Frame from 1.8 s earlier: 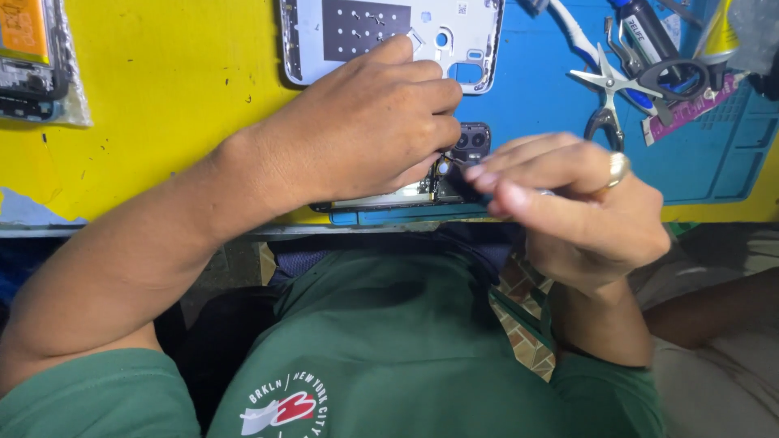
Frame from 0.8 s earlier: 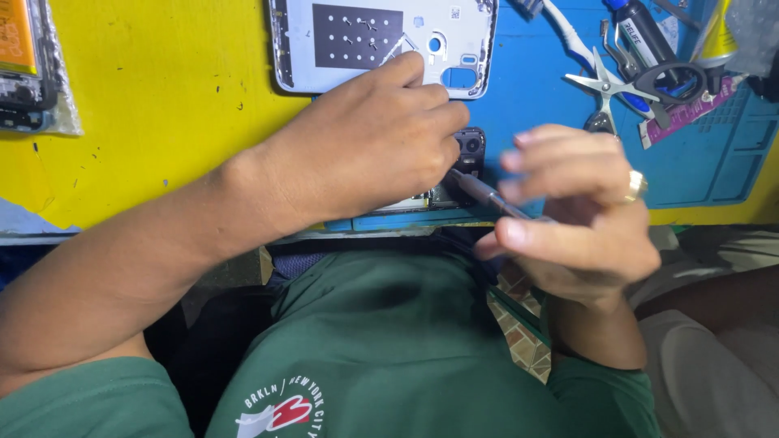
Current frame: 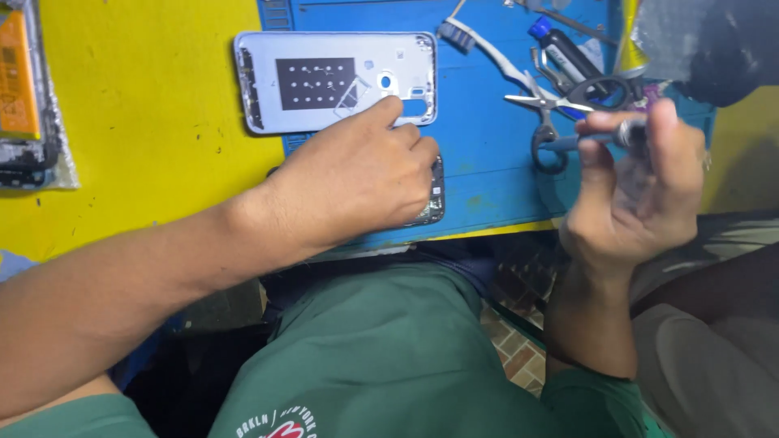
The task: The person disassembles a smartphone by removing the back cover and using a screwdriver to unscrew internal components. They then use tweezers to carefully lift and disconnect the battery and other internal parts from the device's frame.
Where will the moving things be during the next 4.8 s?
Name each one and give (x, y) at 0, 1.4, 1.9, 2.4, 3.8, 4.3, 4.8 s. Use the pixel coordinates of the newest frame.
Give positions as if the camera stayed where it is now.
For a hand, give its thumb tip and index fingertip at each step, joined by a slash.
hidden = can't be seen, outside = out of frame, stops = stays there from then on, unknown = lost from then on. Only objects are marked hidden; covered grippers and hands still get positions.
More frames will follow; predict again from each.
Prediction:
opened smartphone with silver battery: (396, 201) (366, 205) (370, 195) (398, 207) (405, 197) stops
gray precision screwdriver: (590, 139) (564, 36) (575, 36) stops
black plastic motherboard cover: (432, 192) (423, 192) (408, 165) (406, 155) (422, 146) (425, 148) (429, 149)
round fingerprint sensor with orange flex cable: hidden (395, 191) (383, 178) hidden hidden hidden hidden
left hand: (396, 167)/(390, 191) (368, 173)/(358, 90) (378, 237)/(369, 135) (411, 218)/(398, 145) (401, 146)/(385, 174) (399, 149)/(383, 168) (383, 148)/(389, 164)
right hand: (595, 130)/(665, 106) (540, 75)/(550, 69) (519, 195)/(496, 187) (403, 289)/(411, 305) (443, 201)/(445, 189) (441, 193)/(439, 177) (442, 190)/(442, 178)

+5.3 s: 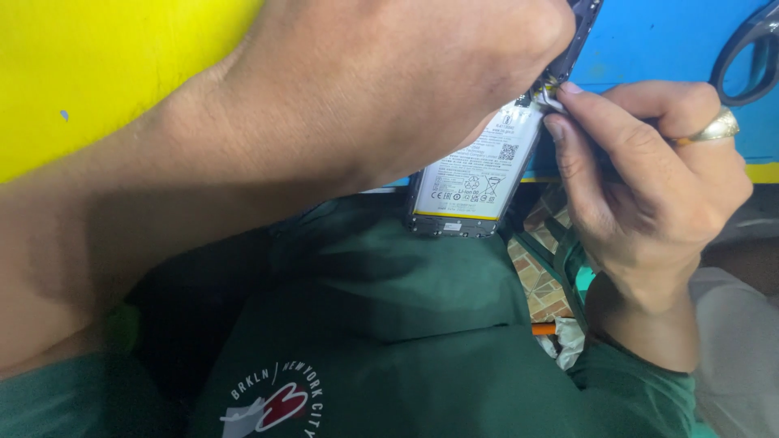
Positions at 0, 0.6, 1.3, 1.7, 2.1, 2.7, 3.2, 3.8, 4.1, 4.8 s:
opened smartphone with silver battery: (502, 119) (498, 121) (496, 131) (498, 135) (493, 113) (493, 113) (490, 113) (491, 160) (497, 145) (506, 164)
curved metal tweezers: (555, 106) (553, 106) (546, 108) (550, 118) (619, 85) (712, 35) stops
black plastic motherboard cover: (577, 30) (572, 36) (594, 28) (606, 33) outside outside outside stops
round fingerprint sensor with orange flex cable: hidden hidden hidden hidden (480, 72) (480, 72) (484, 66) hidden hidden (468, 123)
left hand: (462, 19)/(461, 53) (455, 12)/(449, 50) outside/(472, 37) outside/(537, 10) unknown
right hand: (561, 102)/(570, 86) (567, 107)/(571, 87) (567, 111)/(571, 94) (572, 113)/(574, 106) (631, 68)/(657, 46) (568, 182)/(584, 197) (469, 217)/(441, 220) (459, 223)/(438, 214) (459, 221)/(439, 217) (538, 247)/(494, 226)

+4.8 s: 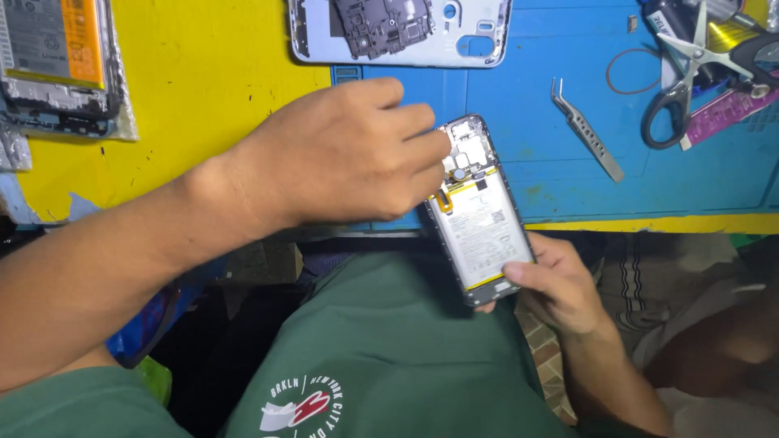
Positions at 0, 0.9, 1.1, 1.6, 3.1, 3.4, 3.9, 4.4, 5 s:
opened smartphone with silver battery: (475, 212) (491, 206) (491, 207) (491, 205) outside (578, 4) (553, 2) outside outside
round fingerprint sensor with orange flex cable: (449, 187) (456, 194) (460, 193) (464, 193) outside outside outside outside outside
left hand: (423, 141)/(392, 177) (451, 183)/(410, 194) (449, 187)/(417, 195) (438, 195)/(402, 206) unknown
right hand: (506, 272)/(477, 261) (524, 264)/(505, 252) (522, 264)/(506, 256) (528, 263)/(508, 238) (599, 31)/outside (538, 75)/outside (514, 72)/outside (505, 37)/outside (572, 46)/outside

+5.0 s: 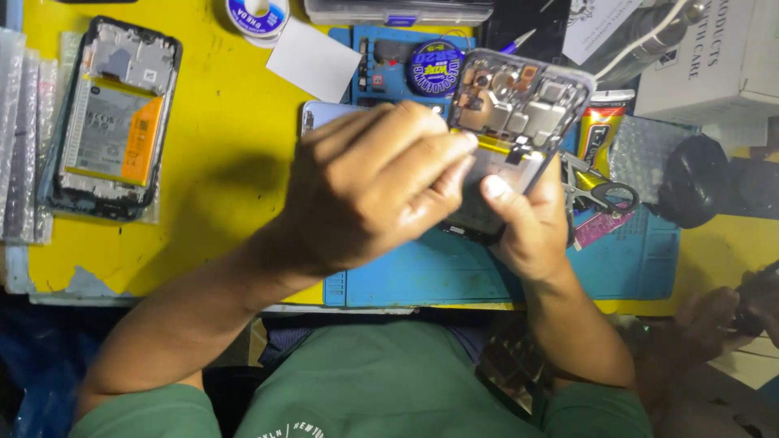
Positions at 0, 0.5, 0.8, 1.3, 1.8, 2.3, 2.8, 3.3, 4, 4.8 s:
opened smartphone with silver battery: (511, 146) (524, 141) (533, 140) (525, 155) (519, 167) (503, 178) (498, 181) (499, 191) (504, 195) (486, 182)
left hand: (463, 148)/(463, 141) (525, 156)/(522, 156) (522, 157)/(520, 160) (534, 216)/(530, 210) (484, 162)/(477, 118) (477, 175)/(457, 186) (475, 176)/(471, 177) (486, 203)/(462, 193) (455, 174)/(433, 222) (447, 149)/(419, 199)
right hand: (491, 186)/(511, 131) (489, 185)/(519, 118) (481, 188)/(503, 119) (498, 196)/(504, 125) (506, 211)/(514, 140) (498, 210)/(544, 115) (492, 213)/(518, 132) (508, 217)/(509, 124) (501, 226)/(523, 122) (488, 215)/(491, 149)

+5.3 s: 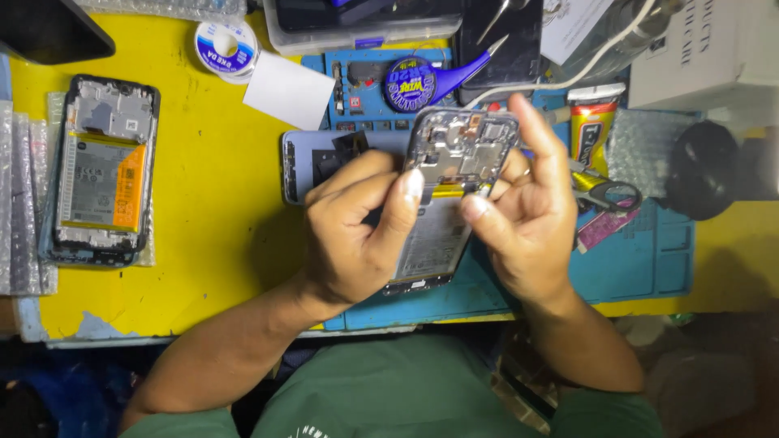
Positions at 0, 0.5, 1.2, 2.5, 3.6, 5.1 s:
opened smartphone with silver battery: (448, 197) (435, 183) (399, 164) (417, 189) (411, 203) (408, 222)
curved metal tweezers: hidden hidden (532, 275) (477, 250) (440, 230) (534, 289)
left hand: (408, 174)/(396, 215) (416, 170)/(439, 166) (371, 164)/(436, 157) (360, 227)/(403, 175) (388, 302)/(397, 124) (365, 306)/(417, 156)
right hand: (467, 199)/(517, 102) (485, 170)/(516, 88) unknown

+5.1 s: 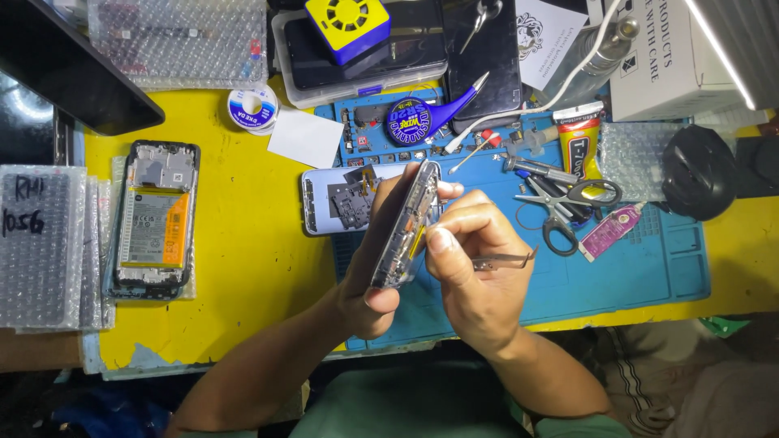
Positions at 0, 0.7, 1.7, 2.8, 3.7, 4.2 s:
opened smartphone with silver battery: (408, 229) (399, 229) (408, 213) (391, 209) (420, 225) (423, 222)
curved metal tweezers: (499, 260) (481, 281) (482, 286) (552, 276) (564, 225) (563, 225)
left hand: (377, 298)/(412, 176) (354, 290)/(420, 178) (357, 250)/(437, 190) (316, 201)/(445, 190) (348, 202)/(470, 218) (356, 205)/(468, 211)
right hand: (438, 233)/(440, 245) (429, 244)/(432, 256) (447, 221)/(446, 212) (479, 242)/(503, 248) (500, 196)/(529, 168) (516, 185)/(517, 184)

